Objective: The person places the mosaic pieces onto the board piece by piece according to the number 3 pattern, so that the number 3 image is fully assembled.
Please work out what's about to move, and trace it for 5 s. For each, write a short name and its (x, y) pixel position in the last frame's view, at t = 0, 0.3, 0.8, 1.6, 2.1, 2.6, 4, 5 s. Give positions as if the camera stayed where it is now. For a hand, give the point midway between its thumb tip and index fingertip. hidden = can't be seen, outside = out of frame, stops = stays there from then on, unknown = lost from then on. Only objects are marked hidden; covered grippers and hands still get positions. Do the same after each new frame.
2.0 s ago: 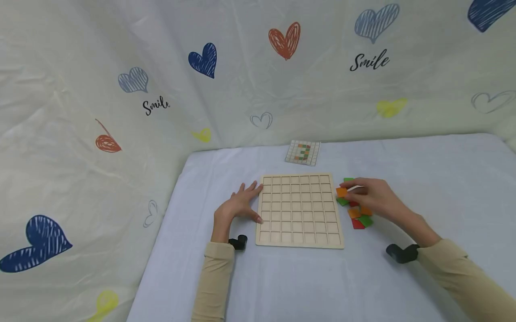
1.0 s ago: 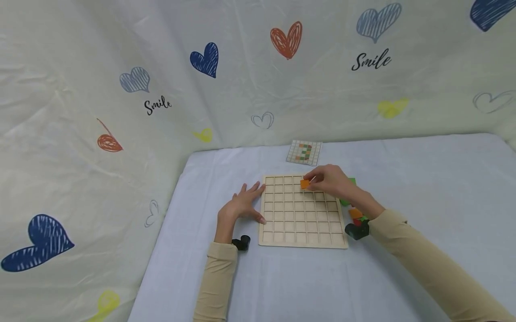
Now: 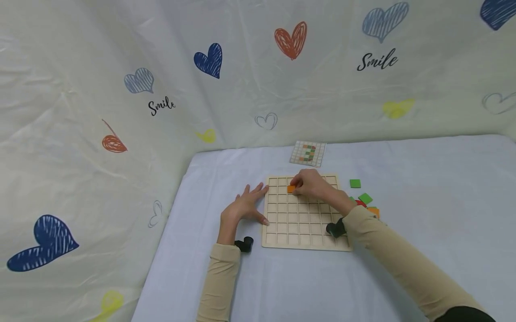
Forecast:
green square tile: (355, 183) (355, 183) (355, 183) (356, 183) (357, 183) (356, 183) (328, 183) (305, 187)
right hand: (299, 190) (299, 190) (307, 186) (345, 185) (361, 184) (361, 184) (337, 183) (313, 187)

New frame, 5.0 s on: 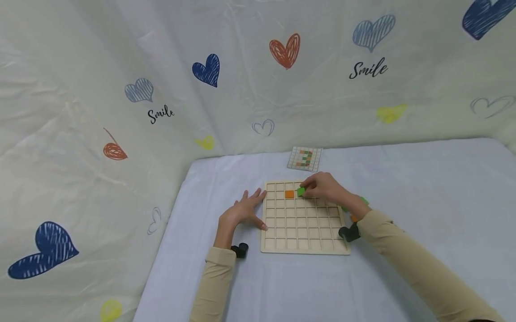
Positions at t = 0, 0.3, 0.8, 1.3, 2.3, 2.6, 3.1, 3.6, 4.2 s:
red quarter-circle tile: (357, 209) (357, 209) (357, 209) (357, 209) (357, 209) (358, 209) (358, 208) (357, 203) (343, 196)
right hand: (309, 191) (306, 193) (307, 195) (315, 193) (357, 201) (362, 206) (361, 210) (364, 207) (348, 198)

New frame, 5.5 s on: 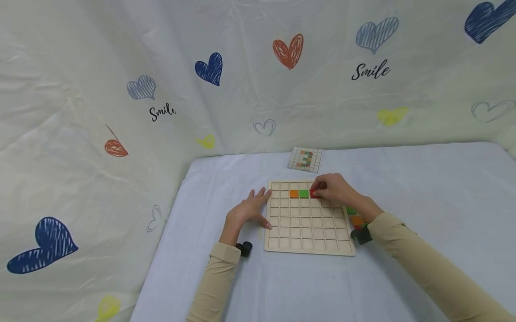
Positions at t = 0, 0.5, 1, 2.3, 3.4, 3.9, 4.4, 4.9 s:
green square tile: (351, 210) (351, 210) (351, 210) (351, 210) (354, 205) (346, 201) (334, 199) (320, 201)
right hand: (320, 192) (319, 192) (322, 191) (354, 205) (359, 204) (355, 201) (343, 201) (329, 201)

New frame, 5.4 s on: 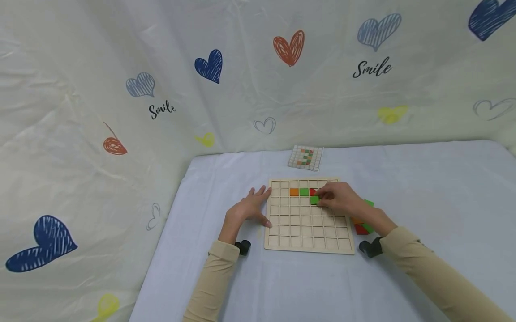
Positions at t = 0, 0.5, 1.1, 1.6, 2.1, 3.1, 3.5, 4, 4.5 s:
right hand: (324, 201) (324, 202) (324, 203) (330, 204) (347, 212) (366, 223) (366, 222) (363, 216) (362, 216)

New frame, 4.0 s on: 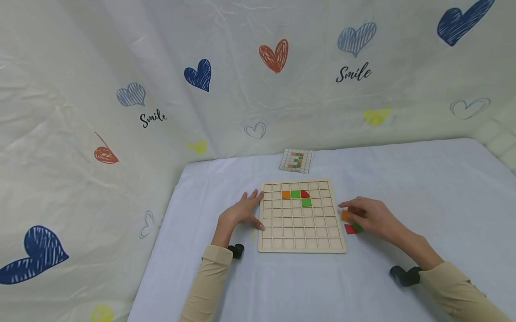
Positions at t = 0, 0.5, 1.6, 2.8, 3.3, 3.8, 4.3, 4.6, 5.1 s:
orange square tile: (347, 216) (342, 214) (324, 209) (307, 210) stops
right hand: (351, 214) (350, 214) (333, 211) (316, 211) (315, 212) (321, 212) (341, 211) (350, 213) (358, 215)

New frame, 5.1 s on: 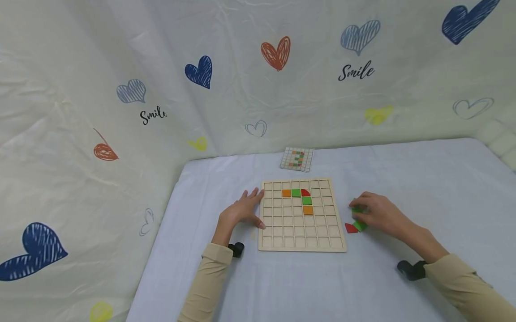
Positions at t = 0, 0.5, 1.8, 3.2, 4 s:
green square tile: (356, 210) (356, 211) (333, 205) (305, 206) (296, 209)
right hand: (359, 215) (360, 216) (343, 206) (314, 208) (304, 210)

